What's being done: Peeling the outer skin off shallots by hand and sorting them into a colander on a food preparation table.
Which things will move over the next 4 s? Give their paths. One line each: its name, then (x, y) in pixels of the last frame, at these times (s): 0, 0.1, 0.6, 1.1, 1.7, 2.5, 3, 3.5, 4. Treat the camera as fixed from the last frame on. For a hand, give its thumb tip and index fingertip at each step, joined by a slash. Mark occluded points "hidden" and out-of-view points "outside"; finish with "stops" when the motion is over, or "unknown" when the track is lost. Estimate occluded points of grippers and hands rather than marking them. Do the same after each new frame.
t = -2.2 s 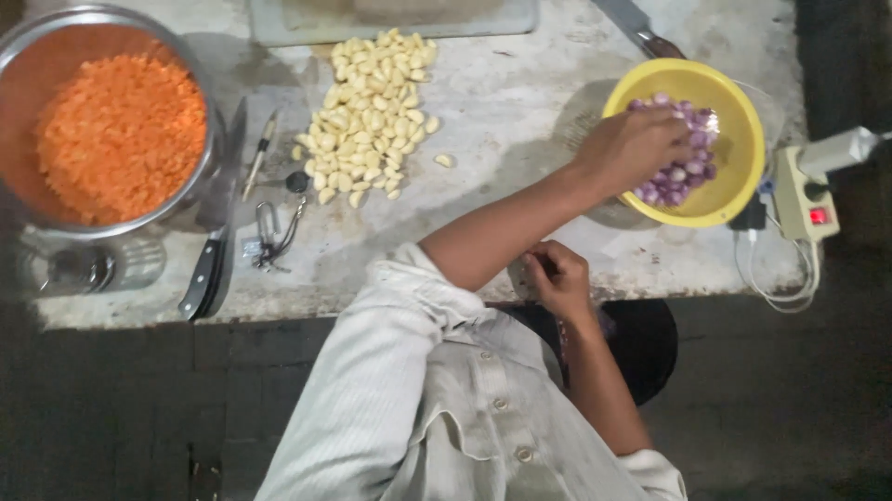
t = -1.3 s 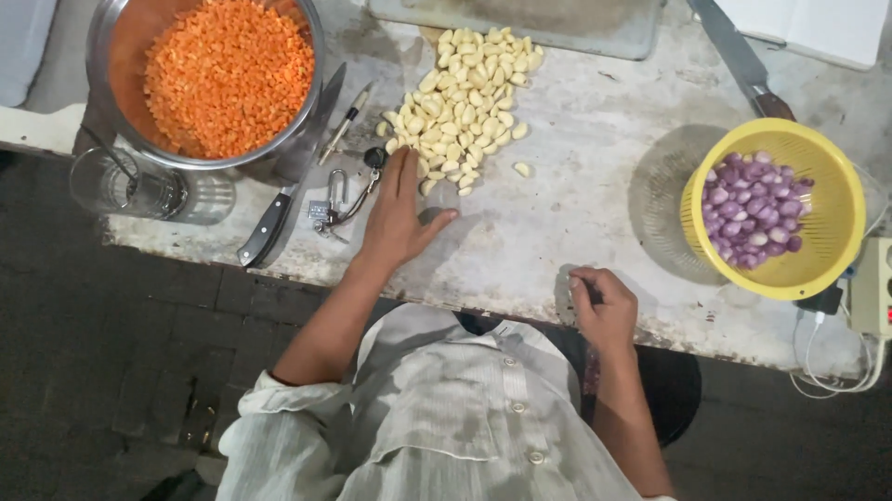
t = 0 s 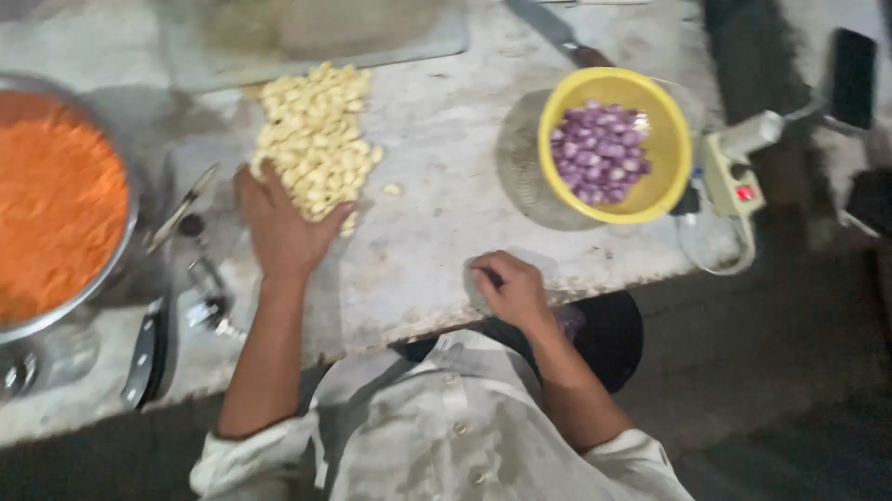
yellow plastic colander: (615, 145) (615, 145) (615, 145) (593, 140) (534, 130) stops
heap of peeled garlic cloves: (318, 139) (322, 138) (329, 141) (325, 140) (316, 146) (311, 122) stops
handful of peeled garlic cloves: hidden hidden hidden hidden hidden (330, 169) (346, 194) (358, 188) (379, 170)
left hand: (350, 208)/(261, 159) (364, 214)/(281, 159) (345, 197)/(276, 161) (355, 206)/(291, 161) (348, 204)/(284, 165) (339, 172)/(315, 151) (332, 178)/(322, 163) (341, 169)/(332, 153) (374, 152)/(364, 135)
right hand: (474, 271)/(471, 266) (475, 269)/(473, 265) (584, 245)/(609, 222) (573, 208)/(582, 201) (423, 252)/(417, 219) (350, 163)/(333, 148) (366, 162)/(348, 140) (371, 162)/(355, 142) (403, 139)/(387, 118)

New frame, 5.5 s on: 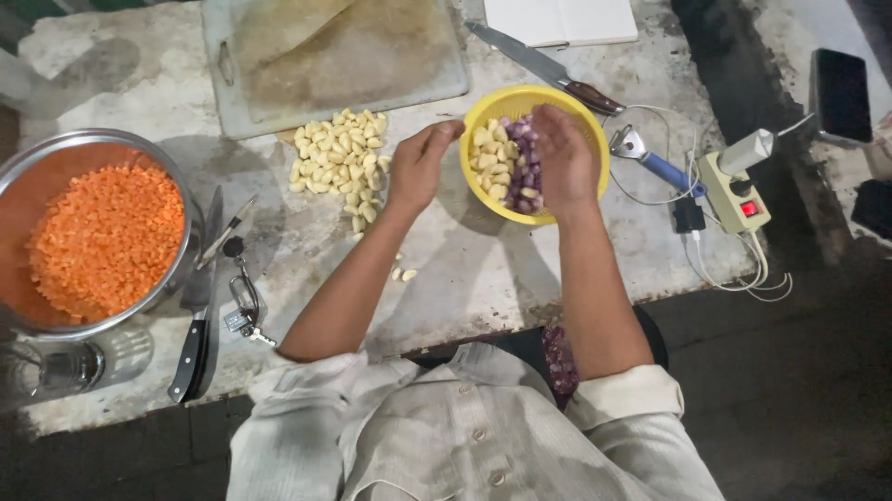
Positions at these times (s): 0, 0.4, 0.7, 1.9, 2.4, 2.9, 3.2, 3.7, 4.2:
yellow plastic colander: (534, 154) (532, 153) (533, 154) (538, 196) stops
left hand: (446, 128)/(462, 124) (382, 264)/(361, 231) (423, 260)/(401, 225) (459, 255)/(449, 221) (536, 217)/(549, 195) (524, 236)/(525, 226) (499, 231)/(509, 215) (521, 266)/(518, 253) (420, 240)/(422, 234)
right hand: (566, 119)/(546, 103) (543, 208)/(538, 199) (583, 156)/(603, 154) (598, 195)/(601, 175) (551, 236)/(563, 208) (546, 240)/(543, 204) (559, 226)/(543, 200) (539, 231)/(521, 204) (523, 228)/(512, 198)

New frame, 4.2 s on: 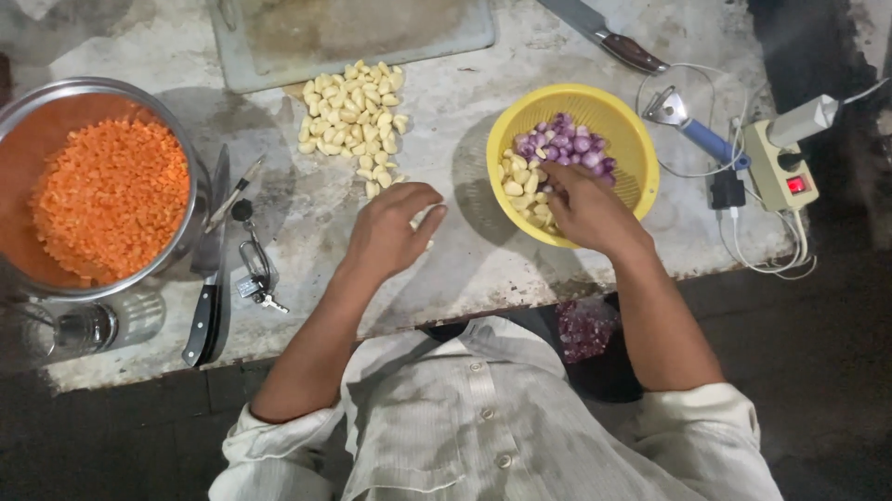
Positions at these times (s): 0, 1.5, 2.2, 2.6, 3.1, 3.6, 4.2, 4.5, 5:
handful of peeled garlic cloves: hidden hidden (363, 169) (372, 178) (378, 177) (462, 136) (544, 137) (541, 154) (522, 178)
left hand: (441, 212)/(443, 204) (357, 137)/(337, 104) (354, 166)/(346, 147) (366, 169)/(360, 156) (376, 168)/(373, 159) (447, 135)/(449, 119) (549, 134)/(553, 113) (562, 144)/(554, 117) (460, 128)/(481, 114)
right hand: (552, 201)/(541, 168) (362, 144)/(350, 108) (375, 147)/(357, 133) (378, 151)/(368, 141) (384, 147)/(374, 136) (471, 101)/(453, 80) (557, 123)/(554, 107) (551, 132)/(540, 107) (565, 148)/(538, 139)

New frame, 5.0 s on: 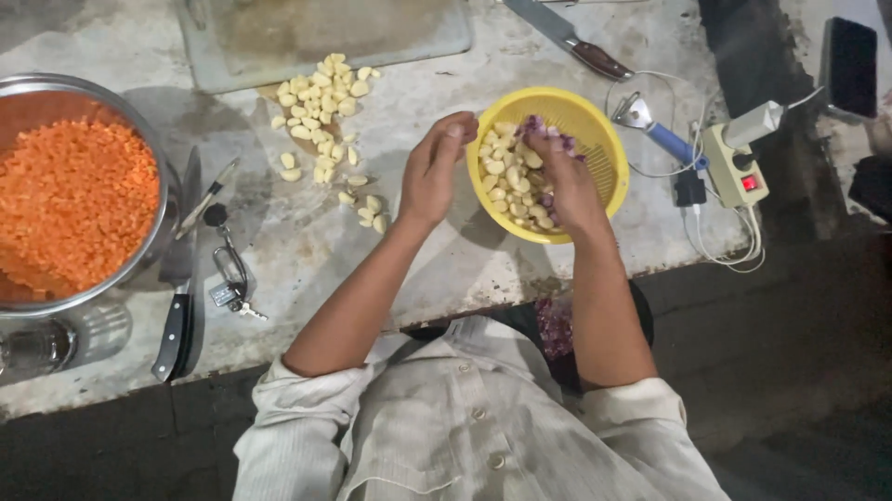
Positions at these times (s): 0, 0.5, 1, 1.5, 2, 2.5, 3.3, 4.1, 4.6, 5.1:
heap of peeled garlic cloves: (323, 111) (323, 111) (330, 108) (340, 108) (322, 112) (322, 116) (332, 153) (358, 168) (366, 197) (361, 192)
left hand: (453, 128)/(470, 115) (347, 201)/(334, 180) (319, 150)/(280, 119) (344, 120)/(333, 90) (384, 110)/(380, 78) (371, 97)/(372, 100) (336, 113)/(317, 74) (368, 110)/(372, 91) (343, 179)/(352, 153) (327, 203)/(282, 172)
right hand: (553, 147)/(524, 139) (589, 158)/(573, 134) (382, 275)/(378, 225) (380, 260)/(378, 219) (386, 256)/(378, 221) (385, 252)/(377, 226) (388, 252)/(378, 231) (393, 250)/(378, 233) (390, 251)/(380, 234) (397, 245)/(393, 219)

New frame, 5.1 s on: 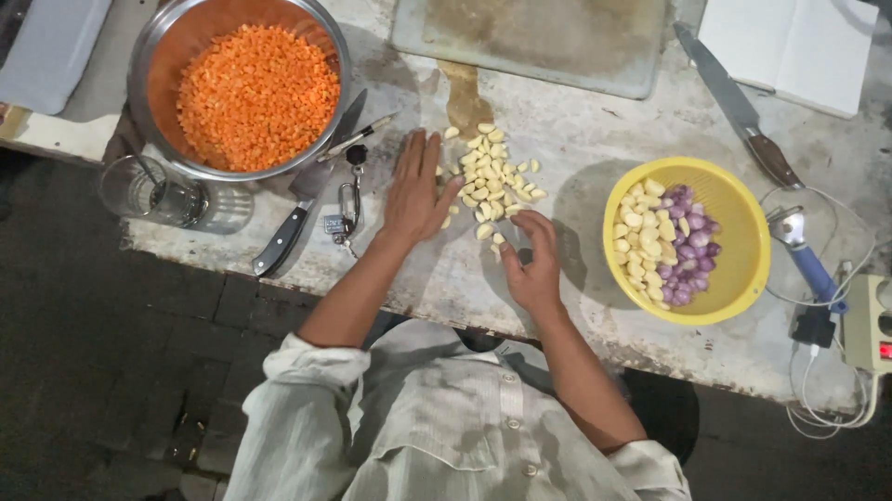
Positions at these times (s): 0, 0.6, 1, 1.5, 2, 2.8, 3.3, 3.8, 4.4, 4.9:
heap of peeled garlic cloves: (491, 181) (488, 195) (487, 214) (483, 213) (474, 202) (605, 209) (661, 226) (634, 252) stops
left hand: (461, 178)/(435, 134) (495, 159)/(499, 138) (481, 257)/(461, 186) (500, 252)/(479, 169) (492, 200)/(481, 174) (655, 213)/(656, 186) (697, 197)/(710, 195) (671, 180)/(672, 164) (646, 213)/(638, 176) (654, 203)/(639, 170)
right hand: (506, 242)/(514, 218) (504, 151)/(503, 130) (528, 218)/(529, 188) (499, 192)/(485, 172) (512, 187)/(502, 164) (658, 220)/(649, 191) (725, 216)/(712, 184) (746, 250)/(780, 222) (692, 299)/(746, 278) (689, 304)/(749, 280)

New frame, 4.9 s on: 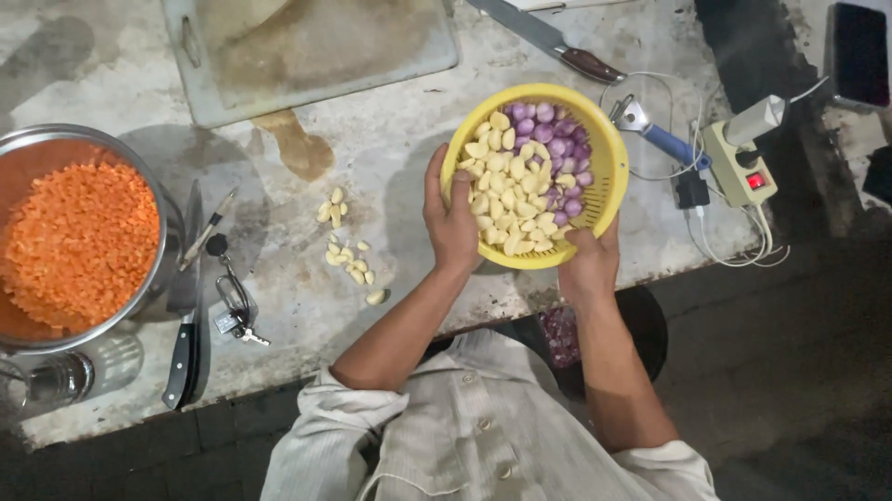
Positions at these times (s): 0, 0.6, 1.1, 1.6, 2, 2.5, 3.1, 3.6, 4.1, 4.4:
yellow plastic colander: (534, 175) (523, 187) (511, 191) stops
few peeled garlic cloves: (333, 209) (333, 209) (333, 209) (333, 209) (335, 217) (319, 224) (262, 256) (272, 249) (281, 242) (269, 268)
few peeled garlic cloves: (348, 260) (348, 260) (348, 260) (348, 260) (348, 260) (347, 278) (405, 246) (398, 256) (391, 266) (389, 266)
left hand: (465, 173)/(445, 147) (482, 175)/(471, 127) (508, 234)/(517, 218) (342, 281)/(312, 237) (341, 229)/(339, 191) (325, 222)/(325, 211) (247, 245)/(247, 236) (308, 247)/(307, 236) (283, 246)/(280, 240) (246, 252)/(263, 240)
right hand: (566, 233)/(604, 187) (568, 232)/(582, 186) (565, 223)/(571, 180) (475, 324)/(468, 301) (350, 309)/(343, 250) (355, 286)/(346, 279) (404, 241)/(391, 229) (363, 280)/(356, 269) (379, 275)/(380, 265) (375, 277)/(364, 252)

